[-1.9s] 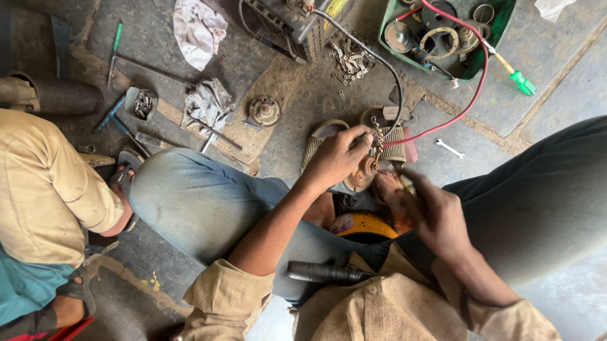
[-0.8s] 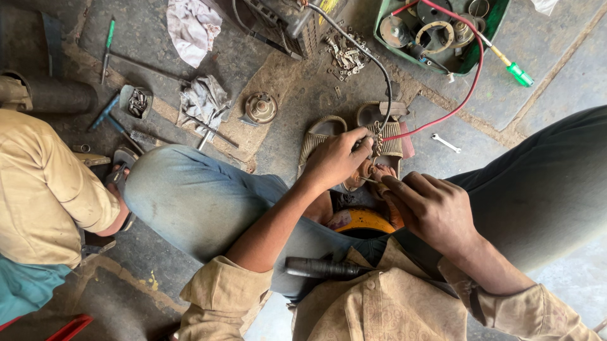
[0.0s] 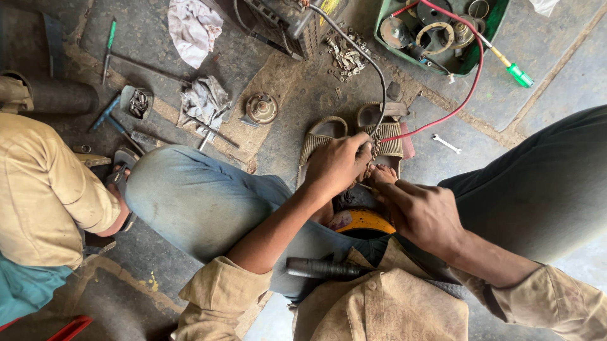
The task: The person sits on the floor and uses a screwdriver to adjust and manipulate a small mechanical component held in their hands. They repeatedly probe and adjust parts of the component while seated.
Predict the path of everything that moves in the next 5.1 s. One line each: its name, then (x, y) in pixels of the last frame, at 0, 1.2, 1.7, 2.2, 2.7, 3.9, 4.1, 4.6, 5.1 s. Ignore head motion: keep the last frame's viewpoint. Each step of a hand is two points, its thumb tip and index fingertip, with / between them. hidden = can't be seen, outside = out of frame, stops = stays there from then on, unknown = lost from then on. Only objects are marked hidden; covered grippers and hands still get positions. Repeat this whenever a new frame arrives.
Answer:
round metal horn with coiled wire: (365, 170) (360, 170) (360, 164) (361, 164) (360, 165) (365, 157) (367, 145) (361, 129) (368, 127)
small yellow screwdriver: (373, 189) hidden (419, 159) (409, 142) (408, 142) (377, 188) hidden hidden hidden
small silver wrench: (447, 144) (447, 144) (447, 144) (447, 144) (447, 144) (447, 144) (447, 144) (458, 152) (434, 152)
red cable: (479, 72) (477, 72) (458, 75) (480, 72) (479, 72) (478, 60) stops
black cable: (371, 61) (384, 60) (402, 55) (398, 56) (396, 58) (379, 38) stops
left hand: (367, 145)/(365, 143) (370, 138)/(369, 132) (368, 128)/(372, 127) (369, 127)/(373, 127) (368, 129)/(371, 128) (370, 132)/(360, 129) (370, 132)/(361, 120) (342, 114)/(358, 104) (349, 120)/(364, 90)
right hand: (385, 203)/(377, 177) (387, 126)/(392, 128) (429, 130)/(427, 139) (393, 137)/(397, 134) (391, 137)/(395, 135) (382, 152)/(373, 150) (366, 148)/(357, 143) (441, 129)/(456, 137) (430, 138)/(445, 143)

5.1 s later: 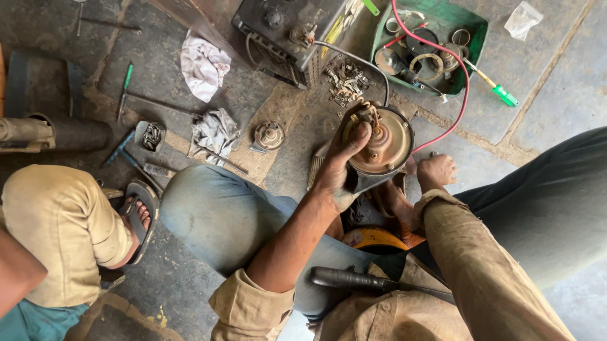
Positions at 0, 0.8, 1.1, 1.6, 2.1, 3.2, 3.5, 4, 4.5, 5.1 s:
round metal horn with coiled wire: (378, 140) (345, 122) (350, 128) (354, 124) (355, 126) (352, 135) stops
small silver wrench: (438, 163) (372, 160) (382, 157) (392, 165) (383, 168) (382, 158) (381, 154) (391, 168) (385, 173) (379, 156)
left hand: (362, 134)/(371, 109) (343, 115)/(336, 98) (360, 123)/(348, 96) (368, 124)/(345, 92) (360, 121)/(346, 97) (359, 126)/(351, 105) (358, 123)/(350, 101) (358, 123)/(345, 99) (363, 128)/(349, 102) (360, 127)/(348, 103)
right hand: (430, 152)/(445, 157) (388, 150)/(380, 156) (389, 150)/(385, 157) (384, 155)/(372, 160) (373, 159)/(364, 167) (384, 162)/(378, 163) (383, 161)/(377, 166) (380, 163)/(373, 177) (378, 165)/(368, 179) (378, 165)/(373, 179)

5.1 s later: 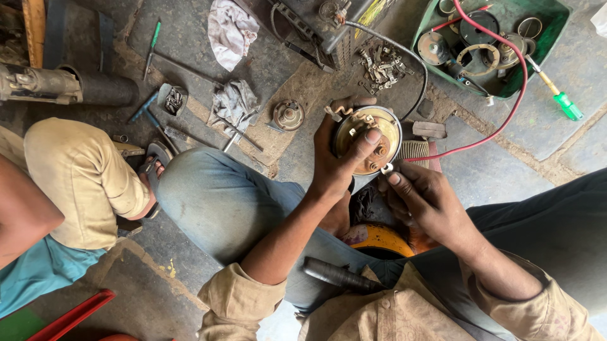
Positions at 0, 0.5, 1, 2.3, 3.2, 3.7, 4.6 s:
round metal horn with coiled wire: (367, 140) (365, 142) (364, 135) (383, 162) (381, 168) (383, 177) (385, 157)
small silver wrench: (389, 173) (387, 172) (389, 166) (419, 158) (415, 169) (419, 177) hidden
left hand: (374, 136)/(368, 104) (374, 137)/(366, 106) (371, 134)/(365, 97) (396, 156)/(399, 132) (401, 167)/(403, 147) (403, 179)/(405, 157) (392, 164)/(392, 126)
right hand: (389, 178)/(383, 190) (391, 175)/(385, 190) (395, 172)/(384, 180) (426, 166)/(429, 167) (424, 178)/(423, 168) (438, 195)/(425, 178) (443, 161)/(439, 158)

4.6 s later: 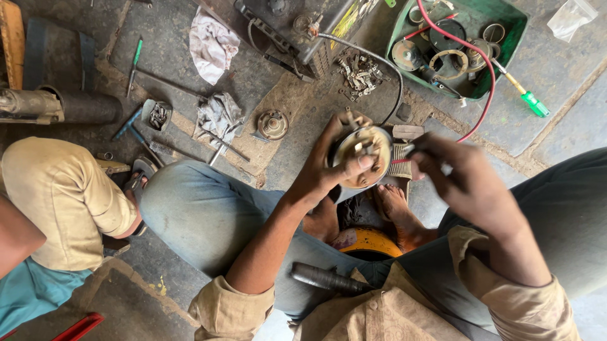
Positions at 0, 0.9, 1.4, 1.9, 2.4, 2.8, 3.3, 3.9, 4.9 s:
round metal horn with coiled wire: (361, 157) (382, 176) (382, 175) (380, 178) (378, 185) (370, 192) (373, 182) (375, 180) (363, 196)
left hand: (367, 162)/(367, 127) (396, 195)/(384, 146) (399, 198)/(385, 142) (398, 196)/(388, 146) (392, 202)/(376, 160) (381, 205)/(366, 175) (385, 196)/(367, 154) (386, 195)/(369, 154) (366, 208)/(356, 173)
right hand: (416, 158)/(413, 155) (422, 167)/(418, 153) (422, 171)/(412, 157) (422, 179)/(413, 166) (419, 188)/(408, 175) (399, 197)/(382, 179) (400, 188)/(393, 167) (405, 183)/(399, 165) (382, 206)/(366, 185)

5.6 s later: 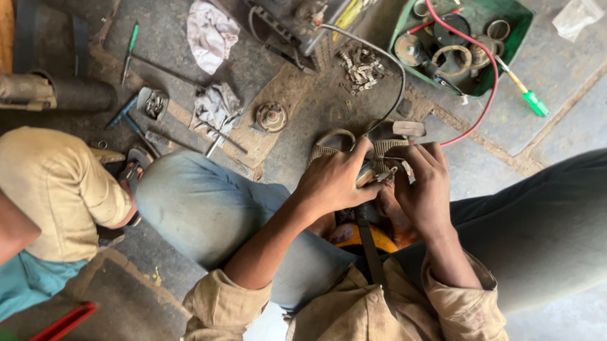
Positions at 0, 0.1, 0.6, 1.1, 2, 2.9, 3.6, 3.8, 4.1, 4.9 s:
round metal horn with coiled wire: (370, 173) (369, 172) (366, 173) (367, 182) (371, 175) (369, 159) (348, 135) (353, 136) stops
small silver wrench: (407, 170) (410, 169) (407, 175) (408, 176) (410, 177) hidden (366, 196) (365, 197) (361, 202) (370, 200)
left hand: (378, 189)/(364, 144) (379, 186)/(365, 148) (377, 189)/(365, 147) (374, 196)/(362, 152) (380, 192)/(369, 146) (389, 172)/(371, 141) (361, 136)/(340, 100) (373, 145)/(349, 104) (379, 151)/(353, 106) (377, 152)/(352, 117)
right hand: (400, 173)/(392, 156) (404, 174)/(395, 154) (392, 180)/(384, 159) (386, 191)/(382, 168) (400, 176)/(394, 162) (405, 158)/(410, 151) (366, 182)/(353, 181) (369, 177)/(354, 179) (368, 179)/(353, 187) (370, 179)/(359, 192)

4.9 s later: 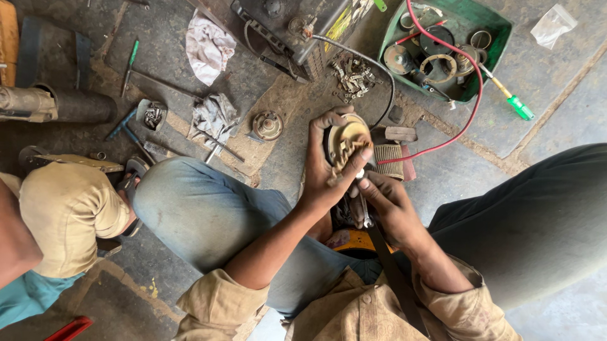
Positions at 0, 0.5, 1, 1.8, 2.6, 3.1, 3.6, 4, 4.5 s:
round metal horn with coiled wire: (348, 141) (354, 145) (348, 142) (349, 142) (351, 143) (348, 143) (347, 144) (319, 140) (338, 158)
small silver wrench: (364, 201) (356, 210) (362, 197) (362, 207) (361, 209) (363, 179) (361, 179) (380, 149) hidden
left hand: (368, 153)/(344, 121) (373, 160)/(349, 127) (371, 156)/(346, 122) (370, 155)/(344, 123) (373, 156)/(349, 123) (369, 156)/(345, 123) (366, 156)/(343, 114) (334, 132)/(316, 106) (337, 147)/(344, 127)
right hand: (363, 181)/(353, 194) (364, 185)/(348, 195) (364, 180)/(355, 198) (364, 184)/(350, 196) (363, 184)/(352, 199) (369, 181)/(362, 196) (367, 182)/(361, 199) (388, 156)/(374, 166) (332, 129)/(330, 138)

